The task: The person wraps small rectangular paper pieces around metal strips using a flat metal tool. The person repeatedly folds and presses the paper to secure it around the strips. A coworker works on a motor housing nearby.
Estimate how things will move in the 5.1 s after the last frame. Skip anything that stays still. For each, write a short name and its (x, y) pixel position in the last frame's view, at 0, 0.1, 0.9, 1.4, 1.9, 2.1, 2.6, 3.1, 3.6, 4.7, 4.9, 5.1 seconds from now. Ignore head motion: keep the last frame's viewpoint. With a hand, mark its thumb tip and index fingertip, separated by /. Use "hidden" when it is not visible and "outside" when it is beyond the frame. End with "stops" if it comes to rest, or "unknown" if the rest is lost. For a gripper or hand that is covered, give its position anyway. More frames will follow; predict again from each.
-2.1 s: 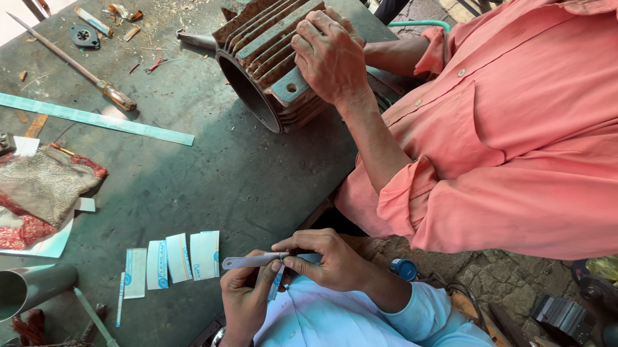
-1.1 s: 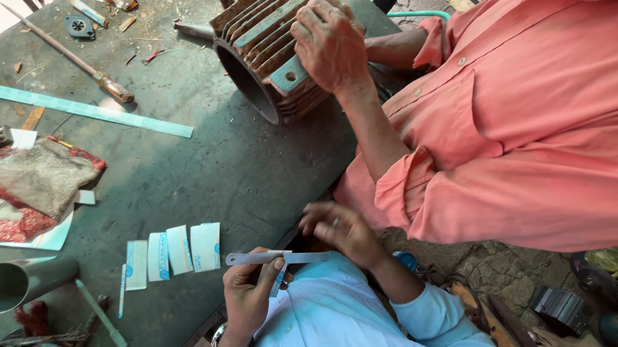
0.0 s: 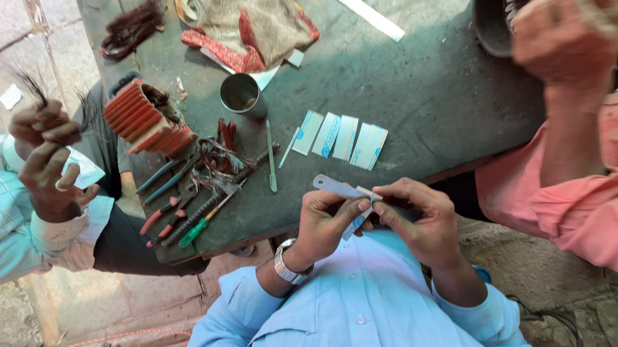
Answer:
short steel ruler: (359, 195) (357, 193) (351, 194) (350, 195) (350, 194) (350, 193) (346, 192) (347, 192) (320, 196) (323, 198) stops
white paper piece with blue print: (359, 214) (357, 211) (350, 215) (349, 215) (348, 215) (348, 215) (345, 212) (343, 210) (318, 217) (322, 220) stops
left hand: (365, 203)/(371, 200) (364, 203)/(370, 200) (356, 202)/(363, 197) (354, 202)/(362, 196) (353, 202)/(361, 195) (354, 202)/(360, 196) (349, 198)/(355, 192) (346, 195)/(352, 189) (319, 198)/(322, 199) (322, 199)/(326, 193) (321, 197)/(325, 197) (322, 200)/(329, 202)
right hand: (377, 206)/(376, 190) (375, 205)/(374, 190) (368, 203)/(364, 190) (366, 203)/(362, 190) (366, 203)/(361, 189) (366, 203)/(362, 189) (363, 205)/(360, 185) (363, 197)/(362, 171) (325, 275)/(300, 249) (318, 302)/(297, 296) (319, 274)/(300, 267) (394, 197)/(385, 193)

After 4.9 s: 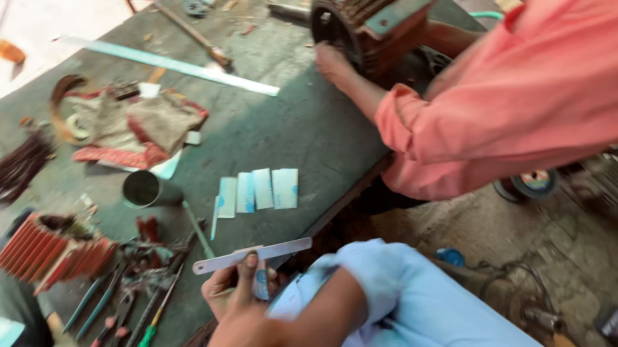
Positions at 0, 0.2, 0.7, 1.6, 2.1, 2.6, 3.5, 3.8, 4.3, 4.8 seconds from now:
short steel ruler: (253, 255) (256, 255) (259, 245) (258, 236) (260, 234) (308, 190) (306, 255) (312, 253) (316, 221) (300, 228)
white paper piece with blue print: (259, 276) (259, 277) (263, 264) (269, 262) (259, 255) (260, 254) (285, 244) (284, 244) (281, 246) (268, 256)
left hand: (251, 256)/(256, 255) (252, 258)/(260, 258) (265, 249)/(269, 243) (264, 237)/(268, 236) (262, 237)/(263, 234) (264, 242)/(260, 229) (283, 241)/(285, 232) (281, 244)/(282, 235) (275, 251)/(269, 243) (266, 260)/(262, 252)
right hand: (234, 324)/(213, 325) (288, 229)/(277, 229) (271, 241)/(255, 230) (273, 250)/(254, 229) (267, 251)/(248, 228) (300, 215)/(299, 209) (297, 244)/(288, 235) (290, 243)/(286, 234) (289, 249)/(288, 239) (277, 252)/(278, 249)

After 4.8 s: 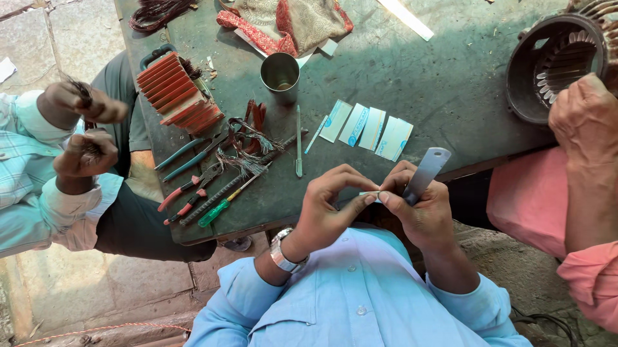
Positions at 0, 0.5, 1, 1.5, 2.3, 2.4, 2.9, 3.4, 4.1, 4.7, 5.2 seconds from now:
short steel ruler: (418, 185) (371, 179) (354, 196) (396, 180) (441, 186) (442, 180) (446, 190) (434, 186) (400, 177) (392, 181) (453, 166)
white paper piece with blue print: (372, 196) (335, 200) (322, 201) (357, 202) (394, 199) (393, 204) (392, 200) (392, 194) (393, 196) (385, 214) (328, 176)
left hand: (371, 200)/(372, 189) (327, 196)/(323, 191) (311, 199)/(313, 196) (351, 199)/(349, 196) (396, 195)/(395, 188) (397, 195)/(397, 191) (392, 186)/(390, 185) (397, 187)/(394, 183) (395, 190)/(395, 186) (396, 199)/(394, 196) (316, 169)/(318, 167)
right hand: (381, 196)/(382, 194) (340, 197)/(340, 194) (321, 200)/(325, 195) (366, 201)/(363, 198) (407, 192)/(410, 188) (408, 194)/(408, 191) (406, 189)/(410, 188) (407, 186)/(411, 182) (409, 190)/(396, 167) (403, 197)/(387, 177) (454, 177)/(453, 147)

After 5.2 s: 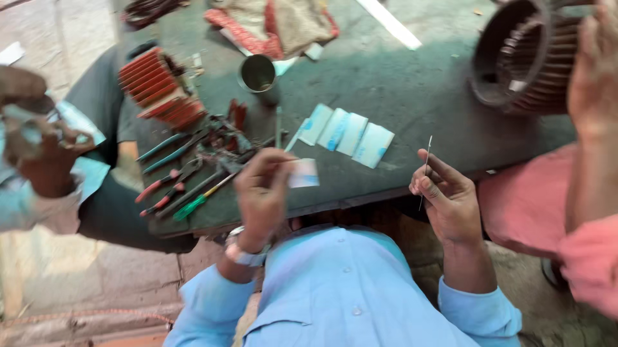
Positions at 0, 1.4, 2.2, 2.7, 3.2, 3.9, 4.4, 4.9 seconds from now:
short steel ruler: (426, 172) (377, 186) (378, 171) (360, 179) (395, 173) (447, 163) (362, 180) (391, 170)
white paper piece with blue print: (302, 173) (462, 123) hidden hidden hidden hidden hidden hidden
white paper piece with blue print: (376, 146) (341, 204) (327, 172) (336, 174) (338, 178) (319, 171) (339, 178) (355, 185)
left hand: (290, 165)/(292, 164) (349, 203)/(353, 195) (347, 189)/(348, 191) (355, 194)/(355, 196) (360, 200)/(363, 202) (336, 195)/(336, 201) (355, 199)/(359, 203) (359, 208)/(360, 215)
right hand: (426, 182)/(427, 153) (365, 200)/(368, 167) (366, 191)/(367, 164) (364, 197)/(355, 170) (369, 197)/(354, 180) (434, 169)/(431, 156) (366, 198)/(354, 174) (395, 181)/(392, 156)

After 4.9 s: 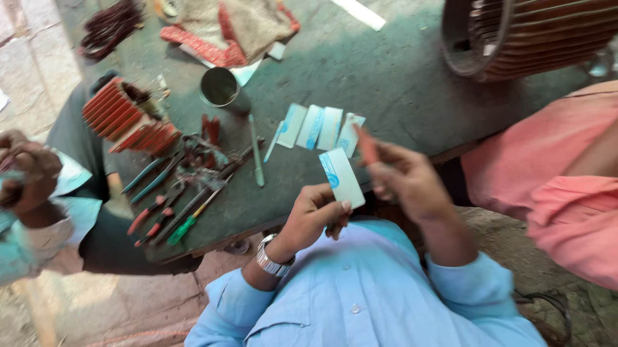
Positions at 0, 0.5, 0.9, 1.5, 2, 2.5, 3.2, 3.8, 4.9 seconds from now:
short steel ruler: (372, 159) (350, 182) (352, 180) (350, 180) (347, 181) stops
white paper piece with blue print: (342, 178) (331, 200) (347, 197) (346, 195) (343, 198) stops
left hand: (345, 204)/(347, 210) (340, 194)/(335, 186) (357, 192)/(358, 188) (351, 191)/(353, 181) (348, 189)/(350, 180) (346, 188)/(348, 180) stops
right hand: (376, 170)/(370, 144) (350, 195)/(346, 171) (363, 187)/(359, 173) (361, 191)/(355, 174) (358, 191)/(351, 176) (356, 191)/(348, 177) (358, 187)/(348, 168) (355, 183)/(341, 170) (360, 184)/(349, 166)

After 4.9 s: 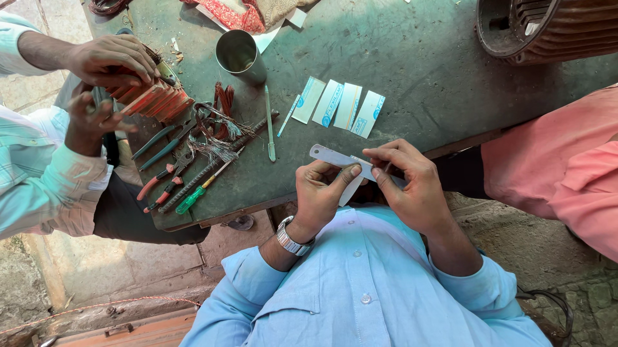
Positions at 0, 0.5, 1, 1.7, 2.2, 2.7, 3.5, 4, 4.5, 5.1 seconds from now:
short steel ruler: (357, 166) (356, 167) (350, 159) (438, 110) (445, 161) (473, 154) (398, 159) (330, 166) (320, 173) (390, 139)
white paper piece with blue print: (353, 182) (355, 185) (353, 189) (361, 166) (417, 161) (432, 170) (351, 186) (290, 207) (286, 202) (346, 196)
left hand: (357, 170)/(359, 164) (358, 170)/(360, 167) (357, 161)/(360, 162) (364, 154)/(365, 137) (413, 158)/(411, 152) (432, 163)/(431, 157) (348, 181)/(349, 173) (291, 189)/(295, 188) (280, 189)/(281, 188) (338, 185)/(338, 180)
right hand: (375, 171)/(365, 151) (367, 165)/(361, 159) (358, 181)/(354, 155) (424, 139)/(422, 133) (421, 163)/(423, 155) (437, 167)/(442, 159) (362, 182)/(363, 177) (305, 191)/(305, 188) (295, 188)/(301, 185) (363, 172)/(358, 173)

